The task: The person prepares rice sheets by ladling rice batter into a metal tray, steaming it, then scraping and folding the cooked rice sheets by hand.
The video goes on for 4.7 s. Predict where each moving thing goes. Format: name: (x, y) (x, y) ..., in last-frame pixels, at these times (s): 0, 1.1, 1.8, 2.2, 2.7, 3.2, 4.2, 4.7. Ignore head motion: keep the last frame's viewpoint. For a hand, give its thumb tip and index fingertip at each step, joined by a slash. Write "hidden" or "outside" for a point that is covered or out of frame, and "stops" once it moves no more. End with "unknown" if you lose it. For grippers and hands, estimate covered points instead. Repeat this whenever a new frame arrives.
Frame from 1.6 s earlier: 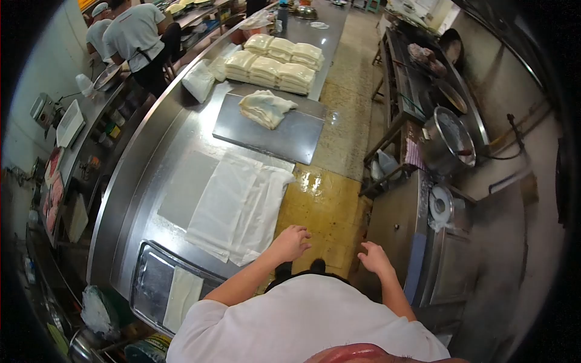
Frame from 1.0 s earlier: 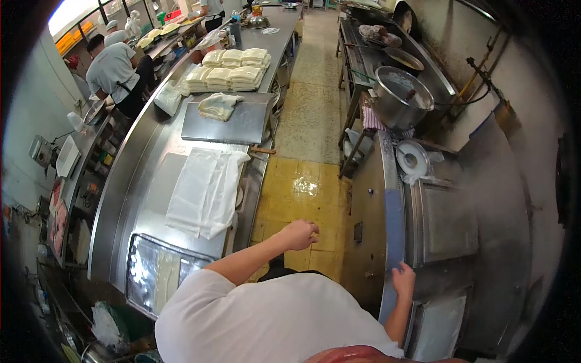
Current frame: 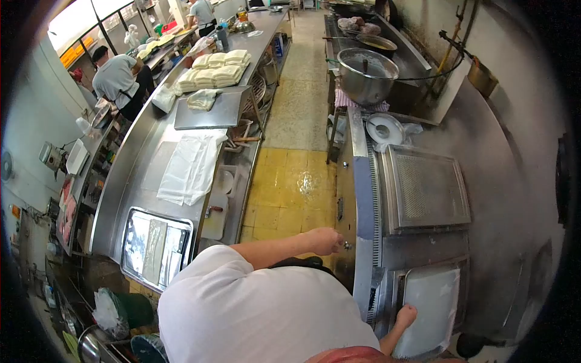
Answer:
white steaming cloth: (433, 309) (433, 309) (433, 309) (429, 311) (433, 315) (432, 316) (417, 314) (426, 320)
left hand: (337, 252)/(339, 244) (314, 232)/(315, 225) (336, 246)/(337, 241) (382, 282)/(385, 279) (423, 287)/(428, 288) (418, 287)/(422, 287) (440, 290)/(439, 286) (448, 272)/(448, 271)
right hand: (408, 305)/(407, 307) (411, 305)/(409, 309) (409, 305)/(408, 307) (405, 315)/(402, 317) (414, 349)/(417, 348) (416, 349)/(418, 348) (432, 337)/(432, 336) (440, 361)/(441, 360)

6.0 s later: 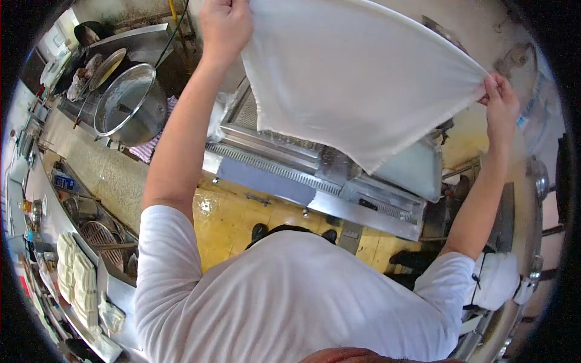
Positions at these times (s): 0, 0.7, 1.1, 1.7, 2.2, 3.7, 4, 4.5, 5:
white steaming cloth: (350, 77) (279, 69) (267, 147) (278, 139) (284, 127) (284, 114) (281, 114) stops
left hand: outside (144, 19)/(148, 16) (218, 108)/(216, 109) (239, 88)/(236, 89) (254, 67)/(253, 67) (253, 70)/(258, 64) (249, 74)/(255, 64) (232, 123)/(237, 118) (224, 128)/(228, 122)
right hand: (488, 75)/(484, 72) (410, 38)/(408, 41) (323, 139)/(325, 139) (331, 114)/(334, 116) (337, 97)/(344, 100) (244, 89)/(246, 90) (230, 119)/(232, 116) (306, 147)/(309, 150) (388, 180)/(393, 181)

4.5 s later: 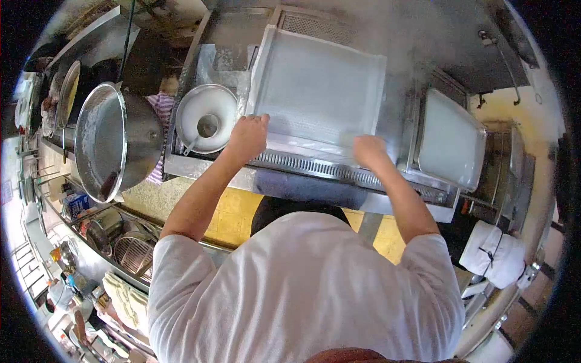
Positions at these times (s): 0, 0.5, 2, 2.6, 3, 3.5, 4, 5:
long wooden-handled ladle: (109, 182) (109, 182) (109, 182) (109, 182) (109, 182) (109, 182) (109, 182) (97, 154)
left hand: (259, 134)/(264, 122) (253, 151)/(256, 140) (280, 191)/(282, 180) (272, 204)/(273, 193) (256, 202)/(254, 191) (299, 192)/(303, 180) (265, 201)/(266, 188) (108, 208)/(105, 199)
right hand: (358, 149)/(360, 150) (433, 164)/(437, 163) (435, 155)/(437, 155) (287, 118)/(284, 118) (283, 125)/(287, 130) (424, 150)/(425, 142) (408, 148)/(409, 147) (77, 174)/(73, 157)

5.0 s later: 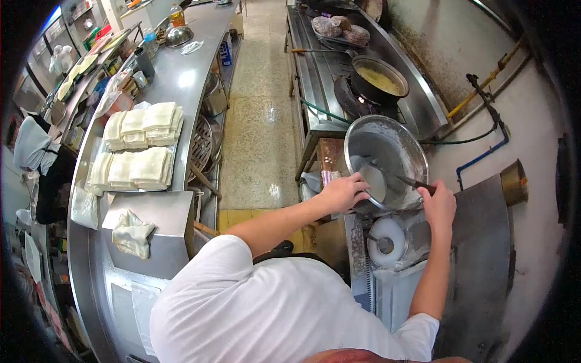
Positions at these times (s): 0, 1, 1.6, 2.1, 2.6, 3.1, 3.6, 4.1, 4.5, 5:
large steel batter bowl: (386, 163) (386, 163) (386, 163) (386, 163) (386, 163) (382, 167) (375, 172) (375, 174) (375, 175) (375, 180)
long wooden-handled ladle: (401, 178) (399, 196) (394, 203) (393, 202) (401, 205) (384, 162) (376, 133) stops
small metal measuring scoop: (385, 245) (385, 245) (385, 245) (385, 245) (385, 245) (385, 245) (386, 242) (421, 235) (440, 200) (388, 173)
left hand: (367, 197)/(367, 187) (367, 194)/(369, 188) (368, 196)/(369, 189) (368, 196)/(369, 190) (372, 194)/(372, 183) (390, 161)/(394, 155) (379, 124)/(379, 113) (384, 116)/(384, 113) (383, 124)/(384, 119) (382, 125)/(384, 118)
right hand: (422, 186)/(433, 184) (424, 220)/(424, 218) (424, 222)/(421, 221) (421, 220)/(420, 217) (428, 220)/(424, 217) (414, 222)/(413, 218) (379, 238)/(375, 236) (412, 237)/(410, 236) (430, 208)/(426, 206) (396, 186)/(395, 186)

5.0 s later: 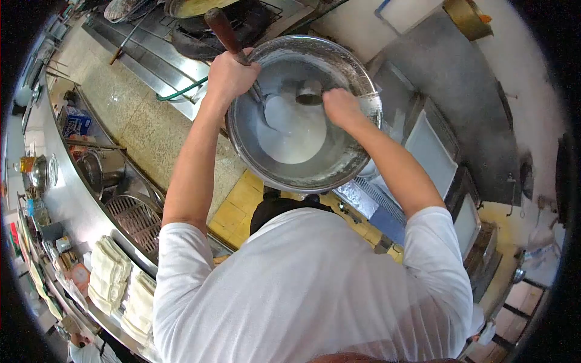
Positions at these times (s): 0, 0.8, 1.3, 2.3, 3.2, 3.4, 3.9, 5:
large steel batter bowl: (302, 113) (302, 114) (300, 103) (295, 102) stops
small metal measuring scoop: (310, 93) (279, 150) (296, 120) (448, 178) (440, 188) (437, 188) (454, 171) (455, 189)
left hand: (256, 64)/(252, 50) (250, 67)/(245, 52) (250, 58)/(245, 48) (398, 167)/(399, 153) (404, 196)/(405, 188) (396, 190)/(397, 182) (394, 186)/(395, 179) (406, 155)/(401, 145)
right hand: (330, 104)/(329, 103) (296, 156)/(295, 158) (326, 139)/(320, 143) (445, 191)/(443, 191) (436, 197)/(435, 198) (433, 199)/(432, 199) (445, 184)/(446, 179) (446, 211)/(451, 198)

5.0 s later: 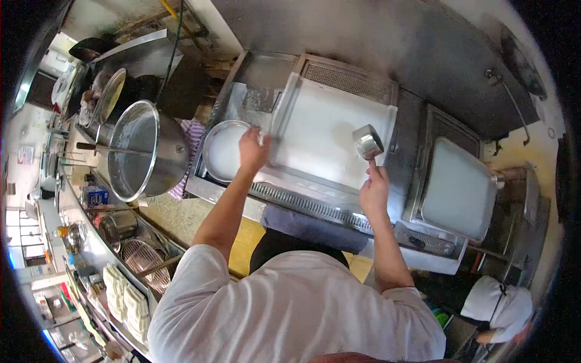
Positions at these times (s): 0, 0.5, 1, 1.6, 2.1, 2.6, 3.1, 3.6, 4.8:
small metal measuring scoop: (368, 142) (333, 143) (221, 159) (226, 163) stops
steel steamer lid: hidden hidden (159, 338) (160, 339) (164, 338) (150, 352) (234, 323) (327, 146) (306, 115)
stained off-white rag: hidden hidden (154, 345) (154, 348) (157, 346) (142, 362) (207, 332) (326, 118) (320, 99)
left hand: (268, 136)/(259, 128) (232, 179)/(234, 178) (177, 263)/(173, 259) (154, 335)/(156, 342) (158, 337)/(161, 341) (145, 344)/(147, 351) (198, 270)/(179, 277) (327, 119)/(314, 100) (348, 102)/(344, 95)
right hand: (372, 181)/(371, 159) (346, 178)/(340, 161) (234, 174)/(228, 169) (199, 223)/(198, 218) (197, 267)/(193, 258) (234, 282)/(225, 271) (370, 264)/(369, 251) (393, 271)/(397, 259) (354, 183)/(357, 171)

